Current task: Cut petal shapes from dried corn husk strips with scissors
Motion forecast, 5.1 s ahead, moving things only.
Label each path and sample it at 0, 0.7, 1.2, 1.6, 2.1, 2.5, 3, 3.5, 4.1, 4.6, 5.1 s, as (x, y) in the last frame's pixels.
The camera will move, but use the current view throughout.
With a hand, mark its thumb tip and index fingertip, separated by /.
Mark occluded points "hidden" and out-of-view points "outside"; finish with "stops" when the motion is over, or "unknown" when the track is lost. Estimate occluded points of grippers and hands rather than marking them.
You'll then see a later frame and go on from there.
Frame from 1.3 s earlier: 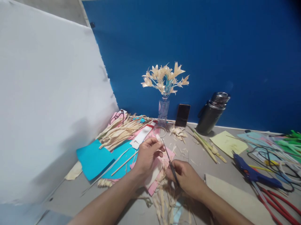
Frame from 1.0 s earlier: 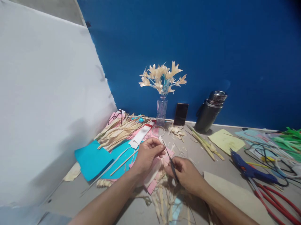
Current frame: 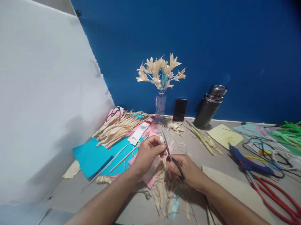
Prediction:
black-handled scissors: (170, 156) (169, 157) (169, 157) (170, 158) (172, 154) (173, 153) (185, 144) (184, 146) (185, 144) stops
small corn husk piece: (162, 141) (162, 142) (162, 143) (162, 143) (162, 141) (164, 144) (173, 157) (174, 159) (175, 158) (175, 160) (176, 157)
left hand: (166, 147)/(162, 147) (165, 151)/(161, 150) (165, 151)/(161, 149) (164, 151)/(160, 148) (166, 148)/(162, 146) (167, 149)/(163, 149) (173, 161)/(170, 160) (175, 162)/(172, 161) (176, 161)/(171, 161) (177, 162)/(172, 162) (174, 161)/(173, 160)
right hand: (167, 165)/(171, 174) (168, 165)/(172, 177) (167, 165)/(174, 177) (168, 165)/(175, 179) (173, 158)/(170, 171) (167, 162)/(171, 167) (175, 156)/(176, 152) (174, 158)/(176, 154) (179, 154)/(177, 154) (177, 156)/(177, 153) (178, 154)/(178, 152)

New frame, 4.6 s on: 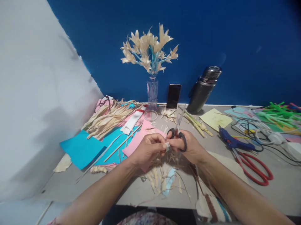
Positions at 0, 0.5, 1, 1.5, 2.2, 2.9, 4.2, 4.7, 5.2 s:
black-handled scissors: (177, 130) (178, 129) (181, 128) (173, 131) (165, 133) (165, 137) (190, 135) hidden hidden
small corn husk piece: (167, 145) (168, 143) (168, 142) (158, 125) (167, 131) (167, 134) (167, 138) (169, 136) (168, 135)
left hand: (169, 147)/(164, 147) (166, 146)/(165, 145) (166, 141)/(163, 143) (158, 131)/(154, 133) (166, 136)/(161, 138) (168, 137)/(163, 140) stops

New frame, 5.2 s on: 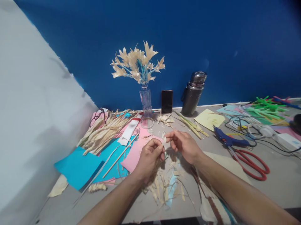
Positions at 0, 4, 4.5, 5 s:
long corn husk strip: hidden (140, 157) (155, 154) (136, 161)
left hand: (164, 145)/(161, 148) (135, 162)/(132, 163) (150, 158)/(146, 157) (133, 166)/(132, 169)

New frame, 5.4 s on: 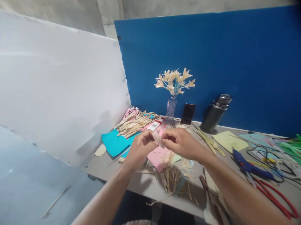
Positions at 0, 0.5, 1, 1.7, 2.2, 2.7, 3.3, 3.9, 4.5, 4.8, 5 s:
long corn husk strip: (159, 139) (171, 152) (170, 166) (177, 145) (177, 146) (180, 151) (174, 145) (180, 162) (177, 150) (177, 155) (176, 161)
left hand: (159, 145)/(158, 144) (170, 155)/(168, 157) (173, 158)/(166, 161) (182, 145)/(175, 148) (182, 145)/(179, 148) (178, 146)/(175, 151) (168, 139)/(166, 144) (180, 163)/(177, 168) (173, 151)/(171, 160) (178, 157)/(177, 162) (177, 163)/(176, 166)
right hand: (166, 144)/(165, 148) (176, 157)/(177, 160) (183, 147)/(186, 150) (178, 149)/(180, 153) (181, 151)/(181, 155) (183, 153)/(182, 155) (179, 149)/(178, 153) (181, 164)/(182, 168) (192, 152)/(185, 159) (178, 155)/(179, 161) (177, 160)/(178, 167)

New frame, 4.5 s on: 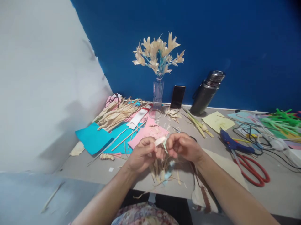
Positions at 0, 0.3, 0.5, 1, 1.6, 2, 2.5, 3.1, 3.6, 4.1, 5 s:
black-handled scissors: (188, 136) (188, 136) (188, 136) (188, 136) (184, 136) (180, 127) (168, 136) (169, 136) (169, 136) (168, 137) (171, 131)
long corn husk strip: (160, 141) (162, 147) (161, 153) (156, 136) (161, 117) (152, 115) (154, 123) (155, 123) (154, 125) (153, 126) (164, 140)
left hand: (156, 145)/(154, 153) (163, 149)/(162, 155) (162, 155)/(161, 159) (157, 139)/(158, 137) (159, 125)/(156, 125) (151, 121)/(150, 118) (150, 125)/(149, 121) (151, 126)/(149, 123) (149, 123)/(149, 123) (154, 128)/(150, 130) (165, 142)/(161, 144)
right hand: (178, 143)/(171, 149) (162, 146)/(164, 152) (162, 152)/(164, 158) (163, 137)/(162, 144) (190, 143)/(191, 140) (180, 135)/(178, 132) (167, 143)/(173, 145) (166, 144)/(174, 147) (166, 144)/(174, 148) (166, 145)/(174, 149) (163, 142)/(165, 138)

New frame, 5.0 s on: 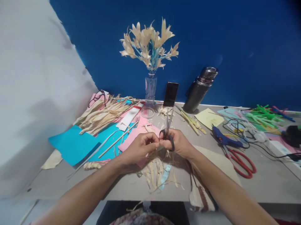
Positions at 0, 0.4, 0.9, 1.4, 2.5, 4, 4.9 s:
black-handled scissors: (167, 132) (176, 126) (173, 129) (174, 128) (154, 143) (166, 129) (167, 129)
long corn husk strip: (159, 142) (160, 141) (160, 142) (159, 140) (144, 132) (152, 131) (153, 128)
left hand: (161, 145)/(157, 147) (159, 144)/(155, 145) (160, 144)/(156, 146) (157, 142)/(155, 145) (142, 132)/(140, 133) (149, 131)/(147, 133) (153, 131)/(149, 132)
right hand: (158, 144)/(160, 139) (169, 140)/(166, 136) (168, 141)/(166, 137) (167, 141)/(165, 136) (156, 157)/(155, 157) (158, 141)/(159, 136) (163, 131)/(159, 139)

